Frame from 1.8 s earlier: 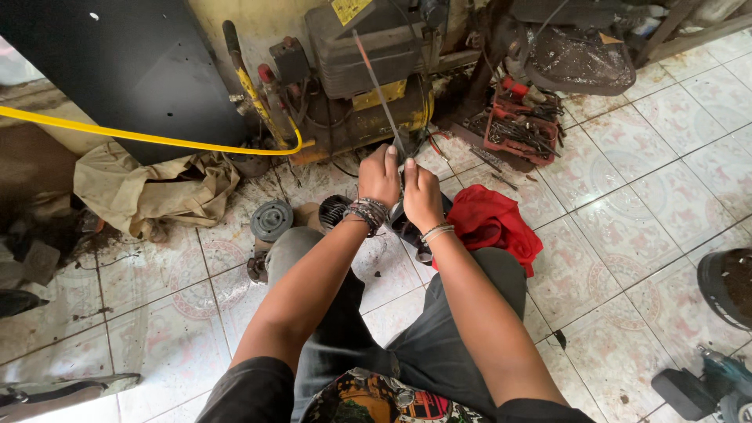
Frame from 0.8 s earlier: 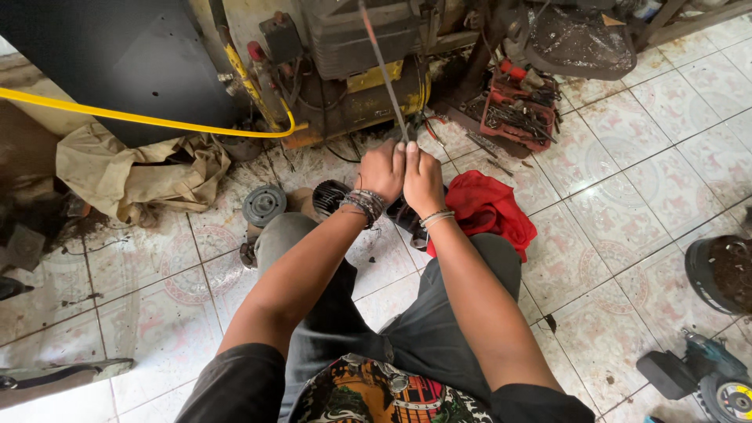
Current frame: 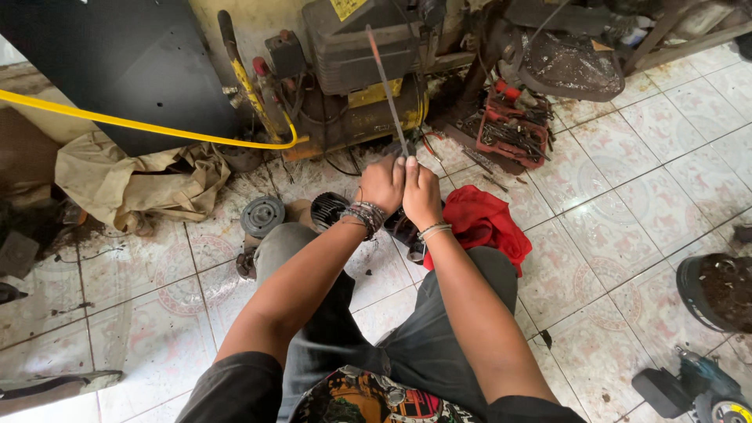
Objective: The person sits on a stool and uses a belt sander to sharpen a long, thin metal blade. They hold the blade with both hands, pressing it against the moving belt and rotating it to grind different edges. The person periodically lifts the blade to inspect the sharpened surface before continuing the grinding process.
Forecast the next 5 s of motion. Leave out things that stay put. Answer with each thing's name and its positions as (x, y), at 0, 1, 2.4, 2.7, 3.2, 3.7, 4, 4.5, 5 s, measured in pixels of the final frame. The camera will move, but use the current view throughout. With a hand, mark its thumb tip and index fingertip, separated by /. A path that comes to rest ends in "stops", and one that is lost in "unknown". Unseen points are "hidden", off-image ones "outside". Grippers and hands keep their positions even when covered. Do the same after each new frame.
long thin metal blade: (389, 96) (385, 96) (383, 91) (381, 90) (391, 92) (474, 93) (465, 96) (442, 98) (406, 101)
flat dark gray abrasive strip: (397, 150) (401, 146) (399, 142) (399, 138) (402, 144) (382, 143) (393, 139) (398, 140) (406, 144)
left hand: (400, 153)/(398, 173) (397, 151)/(395, 165) (396, 145)/(396, 148) (388, 140)/(394, 155) (401, 151)/(400, 163) (374, 142)/(379, 139) (383, 131)/(395, 125) (387, 144)/(401, 144) (399, 148)/(406, 148)
right hand: (415, 156)/(404, 182) (413, 156)/(402, 180) (414, 155)/(405, 179) (413, 156)/(402, 180) (416, 153)/(404, 176) (463, 144)/(436, 166) (455, 146)/(430, 164) (441, 149)/(417, 164) (421, 155)/(405, 172)

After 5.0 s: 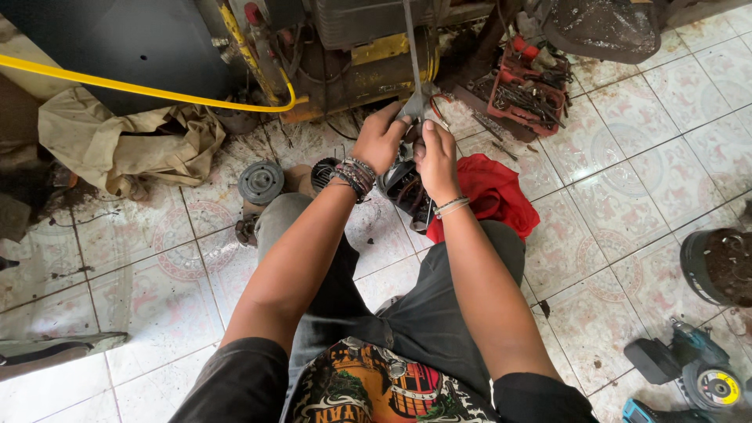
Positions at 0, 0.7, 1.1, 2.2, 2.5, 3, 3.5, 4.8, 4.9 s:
long thin metal blade: (415, 59) (409, 57) (410, 58) (406, 60) (401, 58) (399, 56) (411, 56) (409, 52) (410, 58)
left hand: (405, 114)/(413, 113) (411, 118)/(409, 123) (411, 119)/(411, 120) (408, 118)/(408, 120) (401, 113)/(404, 111) (403, 118)/(402, 118) (410, 124)/(409, 124) stops

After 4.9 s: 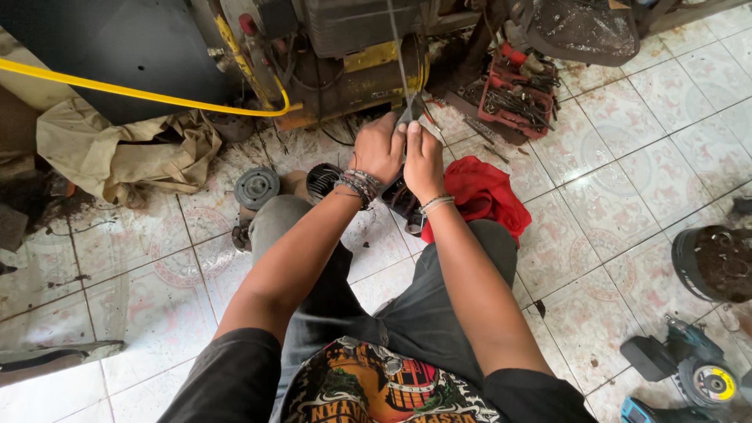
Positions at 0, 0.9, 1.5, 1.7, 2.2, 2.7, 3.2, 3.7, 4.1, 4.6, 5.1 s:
long thin metal blade: (401, 61) (398, 61) (403, 61) (396, 62) (391, 61) (385, 65) (386, 67) (399, 63) (393, 40) stops

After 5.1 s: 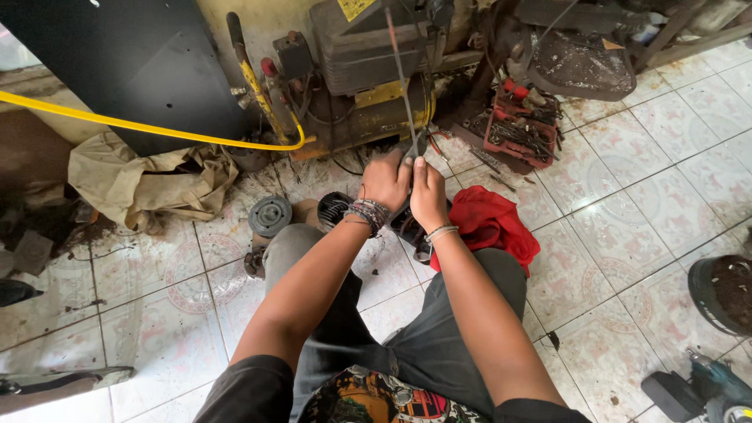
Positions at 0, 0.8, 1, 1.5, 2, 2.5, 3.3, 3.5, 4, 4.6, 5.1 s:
long thin metal blade: (403, 85) (409, 97) (389, 96) (401, 98) (403, 97) (402, 101) (410, 105) (396, 104) (409, 103) (404, 102) (391, 102)
left hand: (409, 159)/(405, 163) (410, 160)/(404, 165) (399, 148)/(399, 156) (408, 159)/(403, 165) (411, 161)/(408, 162) (406, 158)/(401, 165) (408, 159)/(403, 167) (402, 155)/(399, 161) (411, 161)/(405, 168) (408, 160)/(403, 167) (396, 150)/(397, 157)

